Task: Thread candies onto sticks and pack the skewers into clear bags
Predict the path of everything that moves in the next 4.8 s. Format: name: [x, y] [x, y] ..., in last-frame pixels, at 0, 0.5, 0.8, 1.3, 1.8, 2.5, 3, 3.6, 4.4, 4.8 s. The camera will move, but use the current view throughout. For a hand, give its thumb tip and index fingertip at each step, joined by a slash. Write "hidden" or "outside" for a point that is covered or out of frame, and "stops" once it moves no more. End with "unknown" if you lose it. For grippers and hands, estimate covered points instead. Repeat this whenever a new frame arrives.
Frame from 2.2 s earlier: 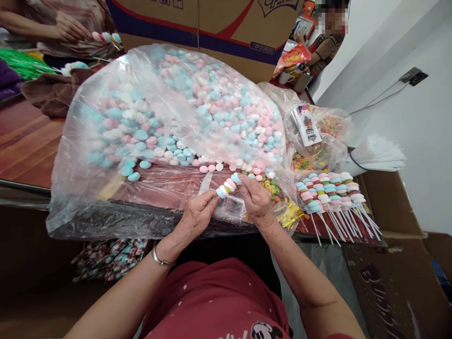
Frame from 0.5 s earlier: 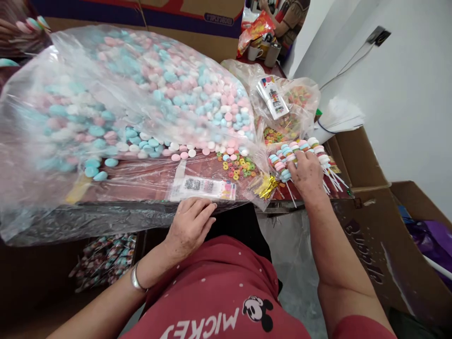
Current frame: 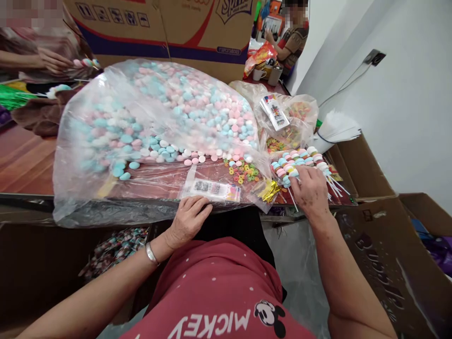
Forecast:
large clear bag of marshmallows: [161, 132] [161, 132] [161, 131] [160, 128] [157, 124] [158, 123] [168, 125] [170, 128] [165, 128] [165, 128]
left hand: [205, 209]/[213, 207] [198, 212]/[210, 209] [203, 214]/[206, 208] [192, 179]/[196, 183] [198, 161]/[202, 162] [205, 167]/[209, 168] [203, 180]/[207, 182] [202, 182]/[205, 184] stops
right hand: [290, 176]/[291, 168] [251, 204]/[243, 194] [248, 200]/[244, 202] [248, 177]/[246, 181] [238, 177]/[236, 176] [241, 160]/[239, 161] [229, 163]/[224, 161] [180, 145]/[174, 145] [159, 180]/[170, 183] unknown

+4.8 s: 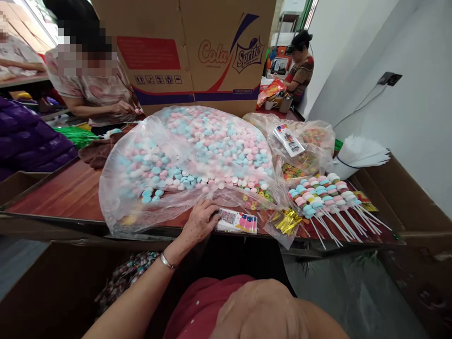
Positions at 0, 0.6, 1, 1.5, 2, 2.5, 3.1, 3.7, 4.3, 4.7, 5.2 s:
pastel candy skewer with yellow ring: [316, 195] [316, 195] [316, 195] [316, 195] [316, 195] [316, 195] [316, 195] [318, 198] [282, 239] [280, 245] [275, 251]
small clear printed candy bag: [234, 220] [234, 220] [234, 220] [239, 224] [257, 254] [255, 268] [258, 268] [251, 258] [237, 257] [234, 260] [232, 260]
left hand: [219, 214]/[221, 213] [217, 214]/[220, 214] [232, 218]/[231, 216] [232, 217]/[234, 221] [257, 255]/[258, 242] [257, 253]/[251, 267] [258, 256]/[258, 264] [251, 245]/[254, 252] [241, 243]/[241, 250] [240, 245]/[239, 253] [239, 246]/[238, 253]

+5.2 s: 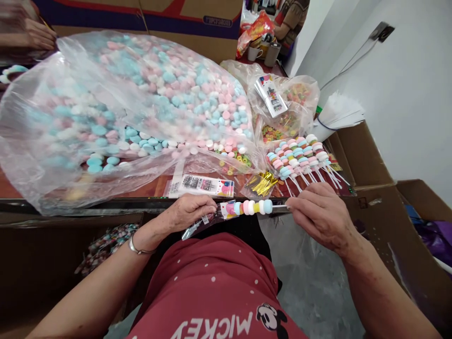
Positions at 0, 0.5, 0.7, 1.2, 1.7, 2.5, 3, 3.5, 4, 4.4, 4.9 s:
pastel candy skewer with yellow ring: [250, 208] [244, 212] [242, 211] [240, 214] [237, 224] [225, 235] [228, 234] [222, 230] [222, 219] [223, 224] [210, 243]
small clear printed candy bag: [208, 220] [204, 222] [204, 223] [207, 227] [209, 241] [218, 238] [222, 237] [219, 233] [220, 222] [222, 225] [208, 244]
left hand: [214, 207]/[214, 214] [213, 212]/[212, 218] [214, 214]/[212, 219] [214, 222]/[211, 226] [229, 239]/[228, 237] [233, 249]/[237, 224] [227, 252]/[226, 241] [240, 216]/[235, 224] [233, 195]/[232, 204] [233, 206]/[230, 210] [236, 229]/[233, 236]
right hand: [289, 204]/[287, 209] [282, 205]/[278, 207] [278, 208]/[275, 211] [274, 208]/[275, 213] [270, 210]/[266, 212] [248, 221]/[258, 229] [257, 215]/[262, 227] [241, 204]/[234, 196] [235, 207]/[239, 187] [234, 209]/[237, 204] [237, 221]/[228, 225]

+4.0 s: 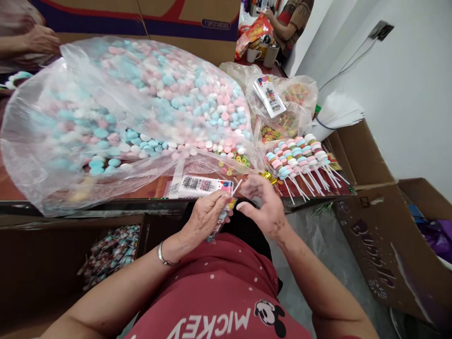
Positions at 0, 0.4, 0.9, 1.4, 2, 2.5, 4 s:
pastel candy skewer with yellow ring: [221, 218] [222, 223] [208, 242] [213, 243] [225, 225] [223, 229] [244, 204]
small clear printed candy bag: [220, 221] [221, 225] [207, 243] [212, 244] [225, 225] [223, 229] [243, 206]
gold twist tie: hidden hidden hidden hidden hidden [273, 176] [259, 190]
left hand: [232, 195]/[232, 204] [232, 205]/[229, 210] [235, 228]/[233, 236] [245, 229]/[231, 237] [239, 213]/[236, 222] [239, 213]/[235, 221] [261, 190]/[254, 193]
right hand: [234, 206]/[238, 186] [233, 208]/[237, 204] [236, 220]/[228, 224] [244, 226]/[237, 226] [278, 175]/[274, 174] [280, 169]/[270, 168] [265, 187]/[257, 190]

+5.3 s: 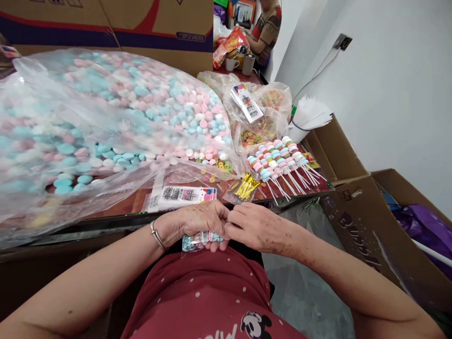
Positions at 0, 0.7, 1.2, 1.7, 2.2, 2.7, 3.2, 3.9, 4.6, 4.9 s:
pastel candy skewer with yellow ring: [203, 239] [176, 247] hidden hidden hidden hidden hidden hidden hidden hidden
small clear printed candy bag: [202, 240] [174, 251] hidden hidden hidden hidden hidden hidden hidden hidden
small clear printed candy bag: [184, 195] [184, 195] [184, 195] [181, 193] [206, 192] [218, 206] [218, 221] [215, 213] [200, 218] [197, 219]
blue and pink candy skewer: hidden hidden hidden hidden hidden [278, 158] [278, 158] [276, 160] [247, 198] [245, 203]
right hand: [228, 233]/[230, 233] [209, 201]/[205, 210] [182, 217]/[177, 218] [208, 187]/[208, 192] [220, 187]/[217, 192] [229, 200]/[228, 209] [235, 207]/[234, 215] [292, 182]/[287, 182] [289, 201]/[280, 197] [287, 203]/[277, 200]

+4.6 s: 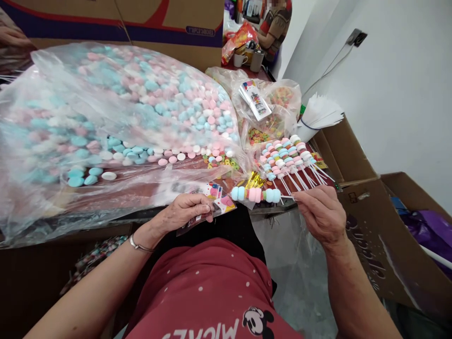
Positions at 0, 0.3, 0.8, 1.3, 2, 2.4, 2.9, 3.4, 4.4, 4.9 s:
small clear printed candy bag: [207, 213] [205, 214] [206, 218] [199, 223] [200, 218] [203, 227] [201, 229] [200, 229] [199, 248] [203, 250]
blue and pink candy skewer: [256, 195] [253, 200] [251, 206] [243, 213] [245, 208] [249, 216] [245, 224] [236, 221] [222, 231] [218, 230]
left hand: [212, 208]/[210, 215] [211, 208]/[209, 215] [213, 213]/[209, 221] [206, 217]/[203, 223] [204, 211]/[200, 219] [211, 221]/[206, 228] [211, 221]/[205, 226] [211, 222]/[205, 227] [213, 256]/[215, 233] [221, 263]/[216, 246]
right hand: [298, 200]/[289, 196] [295, 202]/[285, 199] [291, 206]/[282, 205] [283, 203]/[283, 211] [283, 204]/[282, 211] [284, 206]/[280, 210] [281, 210]/[278, 215] [274, 213]/[273, 222] [254, 207]/[259, 215] [245, 199]/[251, 208]

